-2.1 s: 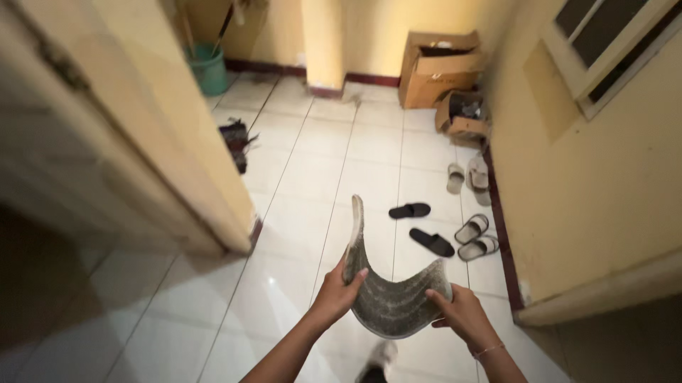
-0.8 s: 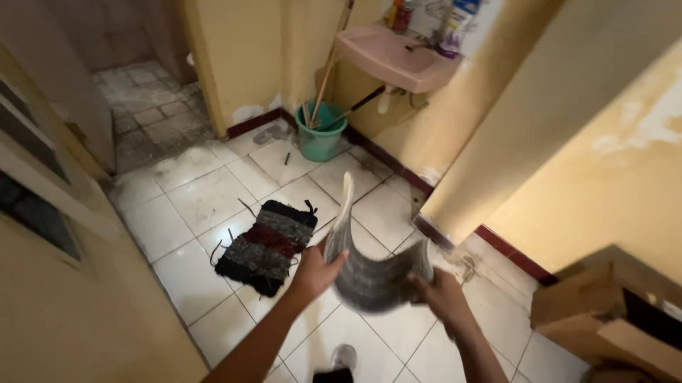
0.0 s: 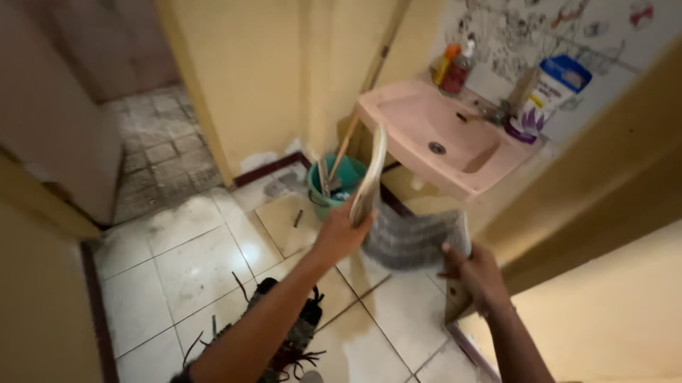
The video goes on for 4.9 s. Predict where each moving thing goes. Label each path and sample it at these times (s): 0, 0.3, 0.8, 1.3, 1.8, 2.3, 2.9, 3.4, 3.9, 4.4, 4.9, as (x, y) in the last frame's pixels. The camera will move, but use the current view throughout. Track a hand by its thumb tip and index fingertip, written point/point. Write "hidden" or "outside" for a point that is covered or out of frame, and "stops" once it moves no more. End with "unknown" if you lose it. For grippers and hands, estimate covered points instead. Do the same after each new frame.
gray striped mop pad: (400, 239) (423, 172) (401, 147) (408, 161) (411, 154) (417, 153) (431, 153) (427, 133) (427, 119) (429, 115) (434, 90)
metal faucet knob: (503, 109) (503, 109) (503, 109) (492, 71) (494, 175) stops
left hand: (374, 213)/(364, 182) (400, 133)/(392, 117) (388, 134)/(378, 124) (387, 148)/(383, 146) (391, 139)/(387, 138) (398, 132)/(394, 137) (412, 166)/(418, 152) (413, 140)/(422, 129) (404, 128)/(422, 105) (415, 108)/(427, 100) (442, 74)/(437, 74)
right hand: (446, 244)/(443, 244) (476, 181)/(472, 184) (486, 162)/(512, 160) (495, 124)/(495, 120) (470, 160)/(492, 162) (462, 165)/(469, 175) (491, 136)/(516, 133) (420, 137)/(433, 122) (419, 123)/(437, 107) (420, 125)/(447, 119) (447, 91)/(432, 101)

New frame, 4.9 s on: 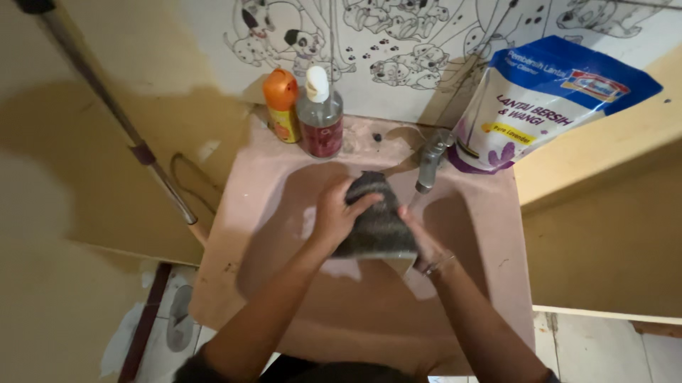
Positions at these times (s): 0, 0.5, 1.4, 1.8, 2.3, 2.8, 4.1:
gray striped mop pad: (377, 218) (399, 229) (379, 244) (375, 234) (379, 242) (363, 233) (384, 272)
left hand: (378, 197)/(361, 189) (412, 262)/(383, 194) (369, 209)/(366, 208) (320, 203)/(344, 209) (331, 210)/(348, 224) (344, 215)/(335, 211) (380, 208)/(384, 219)
right hand: (401, 209)/(375, 212) (412, 210)/(401, 206) (386, 239)/(397, 224) (386, 231)/(411, 217) (398, 216)/(412, 216) (397, 229)/(414, 229) (384, 205)/(396, 220)

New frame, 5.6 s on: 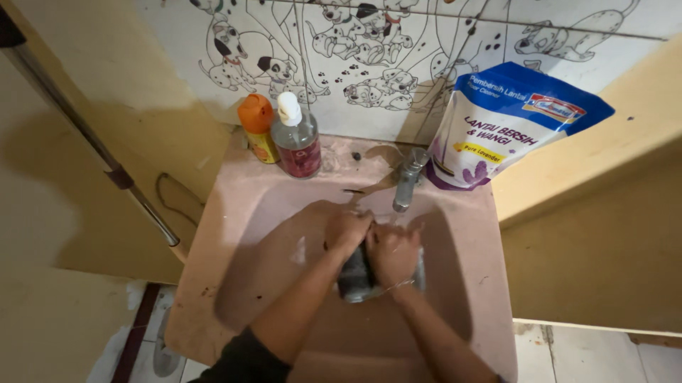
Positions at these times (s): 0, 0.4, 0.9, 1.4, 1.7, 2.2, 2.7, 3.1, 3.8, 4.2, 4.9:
gray striped mop pad: (360, 273) (374, 277) (375, 274) (360, 254) (357, 249) (356, 261) (337, 249) (350, 251) (368, 262) (370, 271) (370, 245)
left hand: (371, 212)/(365, 222) (377, 212)/(371, 230) (379, 208)/(376, 224) (370, 202)/(375, 208) (350, 204)/(347, 205) (348, 266)/(347, 253) (300, 235)/(318, 230) (303, 238)/(312, 235) (374, 208)/(369, 218) (361, 219)/(362, 235) (366, 208)/(363, 227)
right hand: (376, 225)/(384, 233) (382, 215)/(384, 230) (385, 207)/(390, 224) (387, 219)/(390, 208) (405, 233)/(423, 219) (381, 247)/(369, 252) (380, 269)/(376, 263) (397, 232)/(391, 227) (379, 222)/(387, 222) (362, 213)/(365, 222) (390, 212)/(392, 227)

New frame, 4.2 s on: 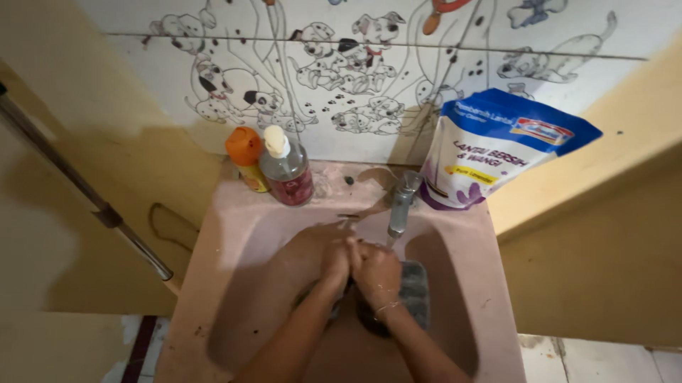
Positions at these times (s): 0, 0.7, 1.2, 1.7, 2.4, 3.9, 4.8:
gray striped mop pad: (365, 294) (364, 267) (363, 272) (379, 268) (331, 271) (360, 291) (353, 287)
left hand: (355, 240)/(356, 256) (359, 229)/(356, 248) (362, 228)/(356, 241) (387, 236)/(381, 238) (349, 214)/(346, 214) (371, 238)/(370, 252) (340, 235)/(334, 255)
right hand: (353, 237)/(357, 246) (382, 233)/(385, 247) (380, 242)/(386, 253) (396, 252)/(411, 259) (370, 258)/(385, 248) (391, 236)/(399, 242) (345, 256)/(371, 263)

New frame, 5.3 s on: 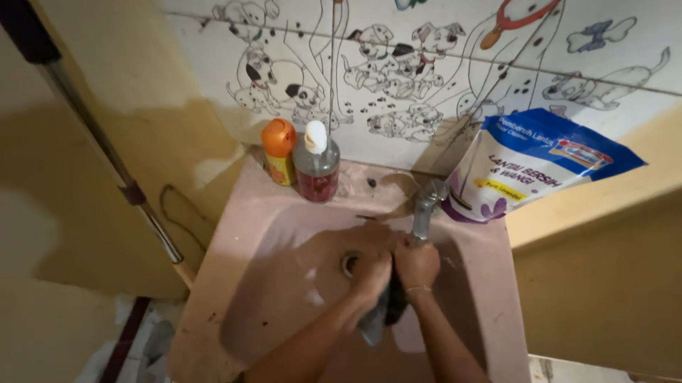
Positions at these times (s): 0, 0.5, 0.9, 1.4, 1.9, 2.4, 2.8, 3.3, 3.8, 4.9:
gray striped mop pad: (386, 301) (392, 298) (376, 304) (386, 305) (384, 289) (382, 283) (365, 267) (382, 276) (371, 284) (380, 306)
left hand: (383, 258)/(385, 259) (391, 249)/(396, 252) (379, 244)/(387, 244) (385, 247)/(390, 246) (383, 245)/(390, 249) (374, 238)/(356, 233) (334, 259)/(349, 268) (375, 276)/(371, 264) (353, 262)/(348, 268) (389, 241)/(380, 252)
right hand: (398, 235)/(402, 247) (401, 231)/(411, 245) (384, 239)/(392, 255) (399, 231)/(400, 247) (402, 234)/(414, 250) (398, 271)/(397, 271) (397, 277)/(389, 279) (402, 273)/(403, 255) (400, 265)/(393, 276) (399, 271)/(401, 264)

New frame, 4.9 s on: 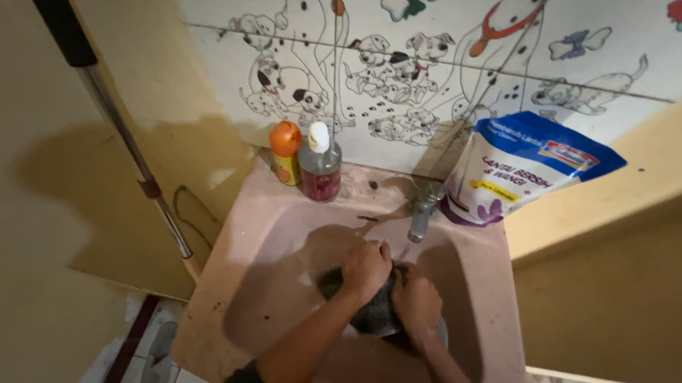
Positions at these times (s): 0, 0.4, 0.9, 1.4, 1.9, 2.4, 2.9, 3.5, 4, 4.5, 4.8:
gray striped mop pad: (377, 304) (384, 317) (382, 318) (373, 313) (349, 286) (366, 294) (374, 277) (377, 291) (387, 283) (383, 271) (381, 267)
left hand: (388, 241)/(379, 252) (392, 248)/(391, 269) (391, 248)/(388, 263) (387, 246)/(391, 263) (372, 254)/(364, 250) (385, 242)/(375, 240) (366, 267)/(374, 277) (380, 300)/(389, 294) (401, 309)/(382, 289) (388, 281)/(385, 270) (388, 275)/(389, 272)
right hand: (397, 270)/(399, 264) (409, 254)/(414, 241) (408, 248)/(410, 246) (397, 254)/(398, 240) (402, 261)/(409, 251) (366, 277)/(368, 260) (396, 256)/(376, 259) (388, 263)/(381, 243) (398, 244)/(396, 250) (382, 253)/(403, 238) (383, 246)/(391, 251)

